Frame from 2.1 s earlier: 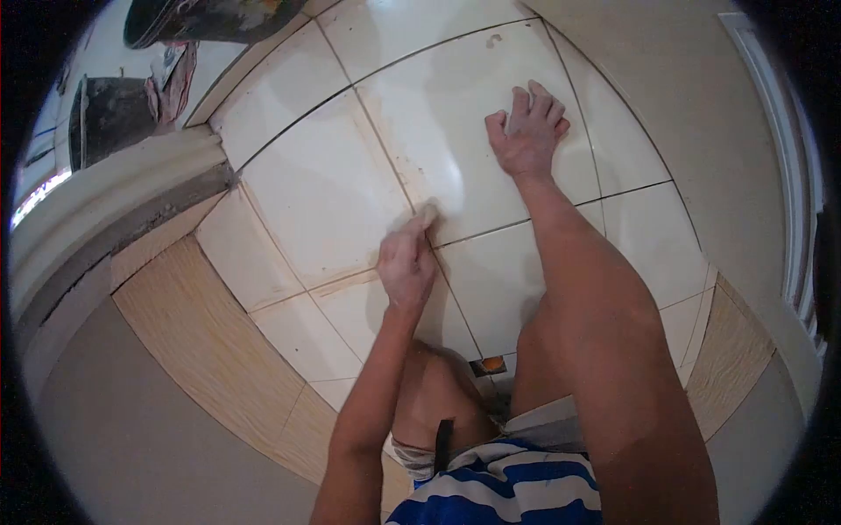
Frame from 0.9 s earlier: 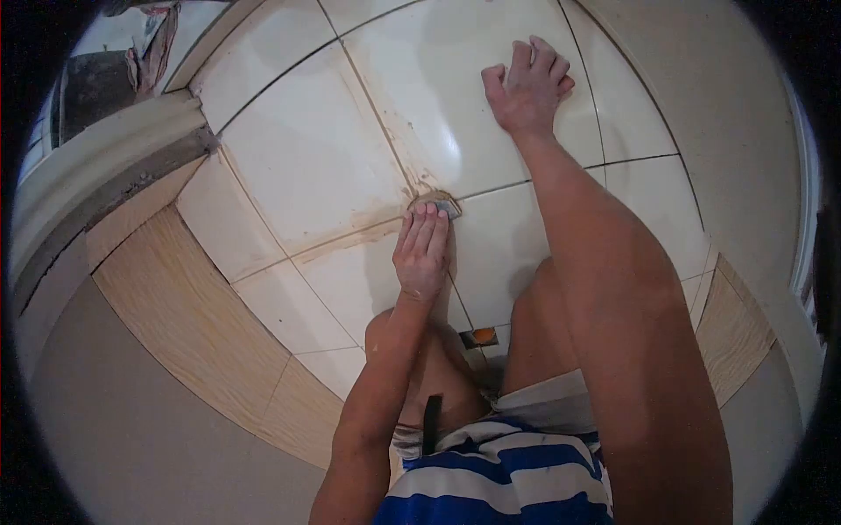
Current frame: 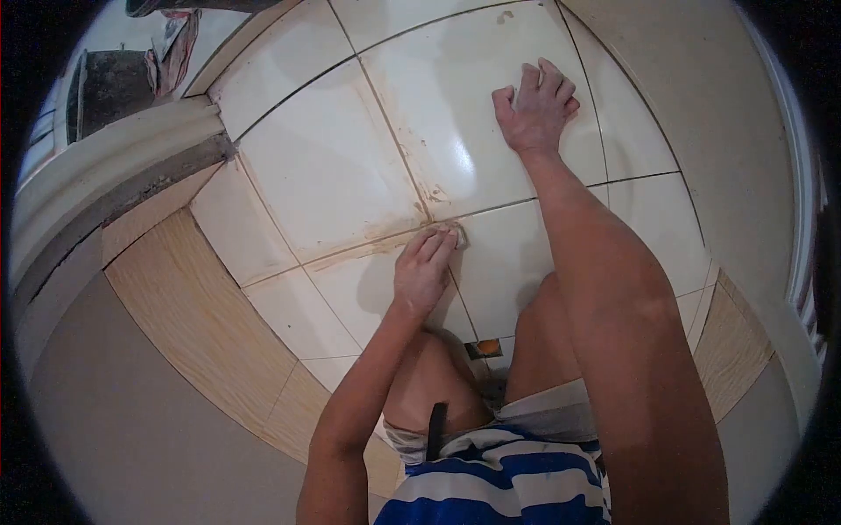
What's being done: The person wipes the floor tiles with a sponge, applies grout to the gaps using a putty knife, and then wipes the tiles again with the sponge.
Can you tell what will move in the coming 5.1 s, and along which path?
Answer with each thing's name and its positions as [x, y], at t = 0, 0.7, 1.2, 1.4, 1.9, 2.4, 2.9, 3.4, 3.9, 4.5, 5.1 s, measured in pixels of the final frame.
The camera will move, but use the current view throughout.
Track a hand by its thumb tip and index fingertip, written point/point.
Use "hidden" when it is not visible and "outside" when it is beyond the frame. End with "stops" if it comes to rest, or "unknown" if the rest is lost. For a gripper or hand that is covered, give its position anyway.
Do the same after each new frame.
small grout-covered sponge pad: [449, 236] [415, 208] [416, 179] [436, 226] [445, 218] [442, 220] [434, 222] [429, 224] [436, 230] [425, 244] [404, 219]
left hand: [441, 250]/[454, 229] [415, 225]/[420, 208] [415, 194]/[415, 183] [428, 237]/[433, 219] [434, 229]/[444, 211] [438, 233]/[436, 224] [433, 233]/[430, 223] [427, 237]/[429, 226] [437, 243]/[436, 230] [420, 256]/[424, 238] [412, 229]/[406, 220]

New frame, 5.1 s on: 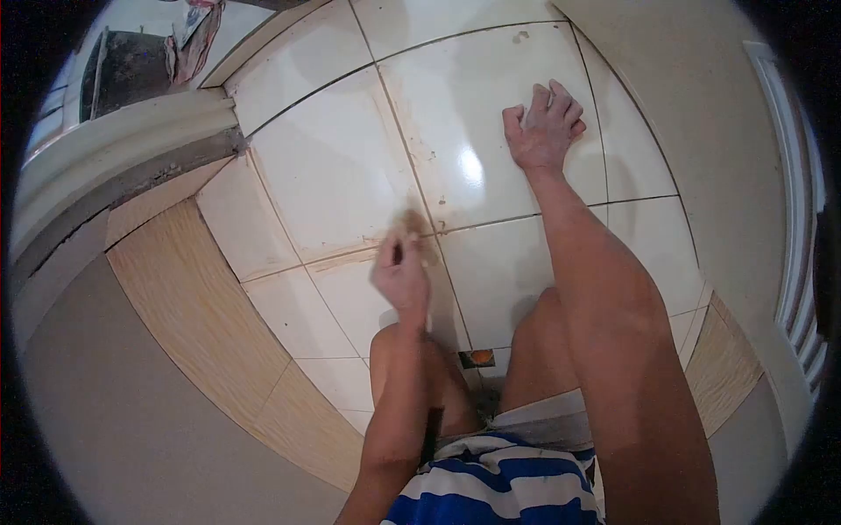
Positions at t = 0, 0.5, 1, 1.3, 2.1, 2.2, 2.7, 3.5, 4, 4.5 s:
small grout-covered sponge pad: [410, 227] [446, 253] [448, 267] [377, 201] [306, 261] [295, 274] [339, 248] [259, 282] [282, 283] [247, 282]
left hand: [417, 237]/[412, 227] [445, 264]/[441, 250] [441, 271]/[437, 260] [372, 206]/[369, 198] [315, 268]/[314, 259] [304, 274]/[301, 266] [350, 259]/[345, 243] [263, 290]/[260, 283] [280, 291]/[279, 282] [248, 289]/[242, 283]

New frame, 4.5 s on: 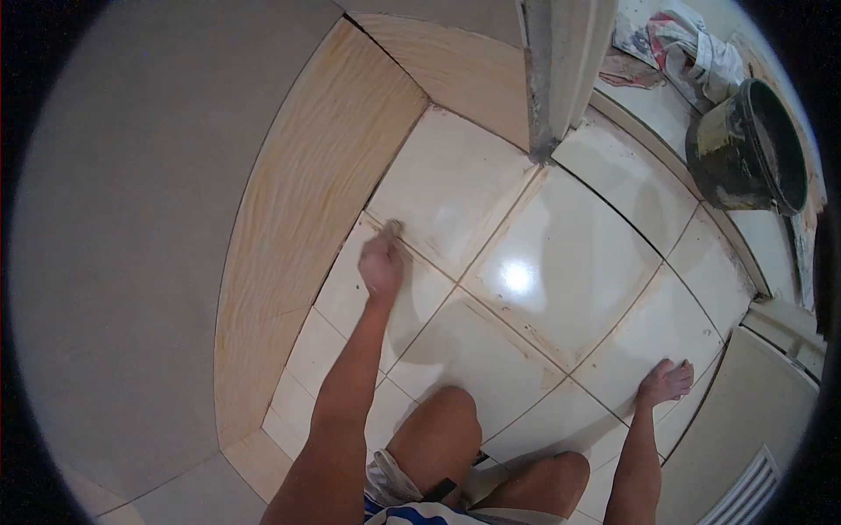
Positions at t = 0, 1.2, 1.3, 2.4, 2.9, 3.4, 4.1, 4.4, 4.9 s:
small grout-covered sponge pad: [392, 231] [373, 219] [372, 227] [348, 235] [403, 250] [421, 256] [512, 265] [514, 277] [574, 311]
left hand: [386, 238]/[385, 225] [366, 235]/[371, 220] [368, 239]/[372, 225] [352, 226]/[348, 231] [393, 254]/[394, 239] [424, 257]/[421, 247] [521, 269]/[514, 255] [527, 287]/[519, 269] [574, 313]/[581, 290]

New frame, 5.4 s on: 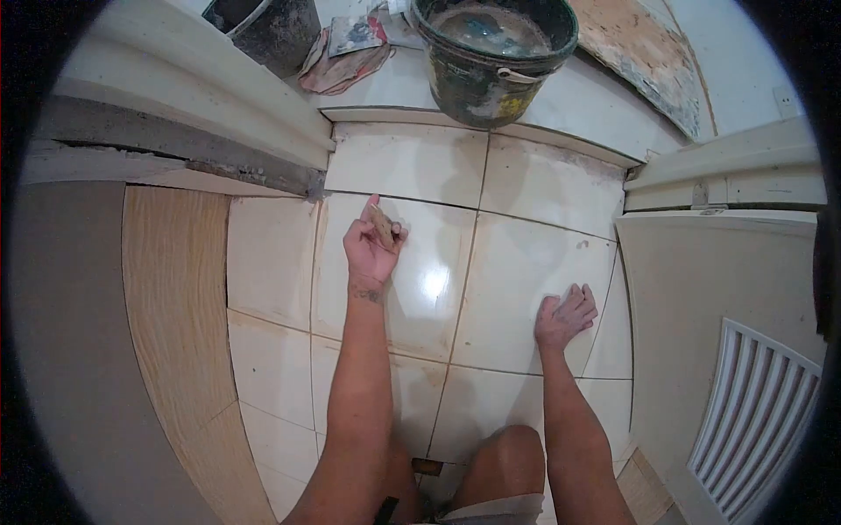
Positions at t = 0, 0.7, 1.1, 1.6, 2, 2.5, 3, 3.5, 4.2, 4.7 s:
small grout-covered sponge pad: [381, 227] [384, 236] [390, 209] [448, 235] [424, 255] [419, 263] stops
wide rectangular putty knife: [355, 34] [355, 34] [355, 34] [355, 34] [355, 34] [355, 34] [354, 38] [354, 42] [360, 269] [386, 260]
left hand: [371, 221]/[381, 194] [367, 218]/[368, 201] [372, 200]/[339, 193] [436, 242]/[433, 206] [413, 259]/[413, 220] [371, 65]/[365, 49] [365, 38]/[349, 21] [349, 34]/[337, 35] [351, 289]/[353, 289] [357, 289]/[347, 266]

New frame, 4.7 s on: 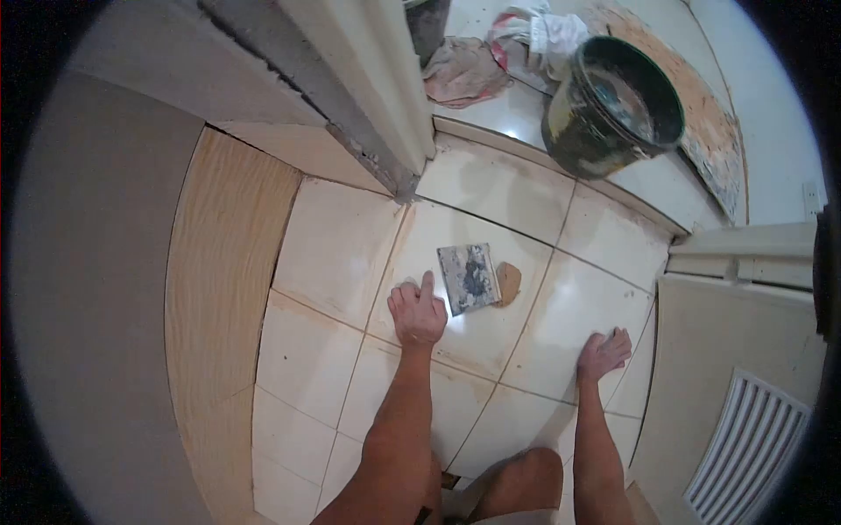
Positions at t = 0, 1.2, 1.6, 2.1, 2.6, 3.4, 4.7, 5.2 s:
wide rectangular putty knife: [468, 277] [435, 202] [431, 205] [421, 218] [368, 226] [396, 224] [429, 234] [413, 225]
right hand: [598, 335]/[616, 328] [432, 188]/[451, 170] [426, 184]/[441, 163] [419, 196]/[440, 185] [384, 216]/[412, 216] [410, 212]/[426, 210] [446, 223]/[462, 226] [433, 211]/[454, 213]

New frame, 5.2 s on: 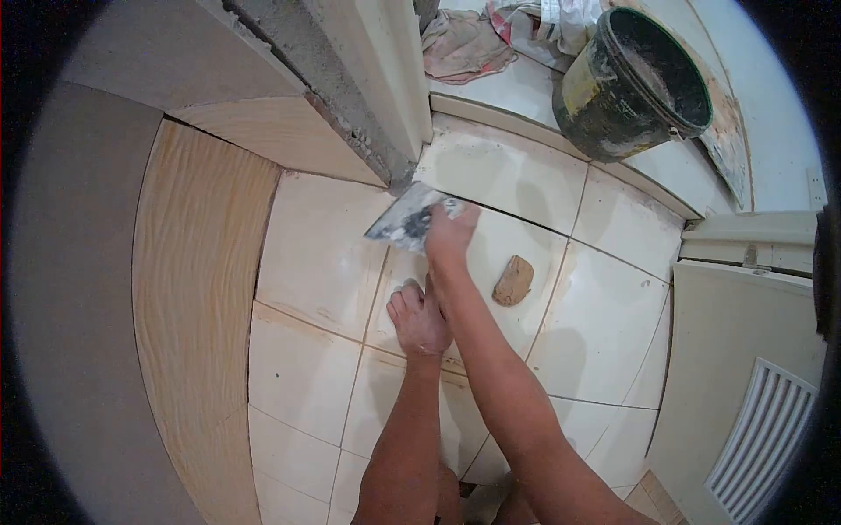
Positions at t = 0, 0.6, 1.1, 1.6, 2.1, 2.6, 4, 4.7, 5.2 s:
wide rectangular putty knife: [411, 219] [402, 218] [437, 240] [442, 234] [436, 236] [437, 233] [463, 251] [436, 189] [487, 234]
right hand: [436, 202]/[458, 203] [427, 208]/[449, 206] [463, 224]/[483, 224] [469, 223]/[490, 226] [464, 219]/[481, 216] [463, 216]/[468, 218] [486, 238]/[492, 239] [461, 193]/[467, 195] [502, 237]/[506, 236]

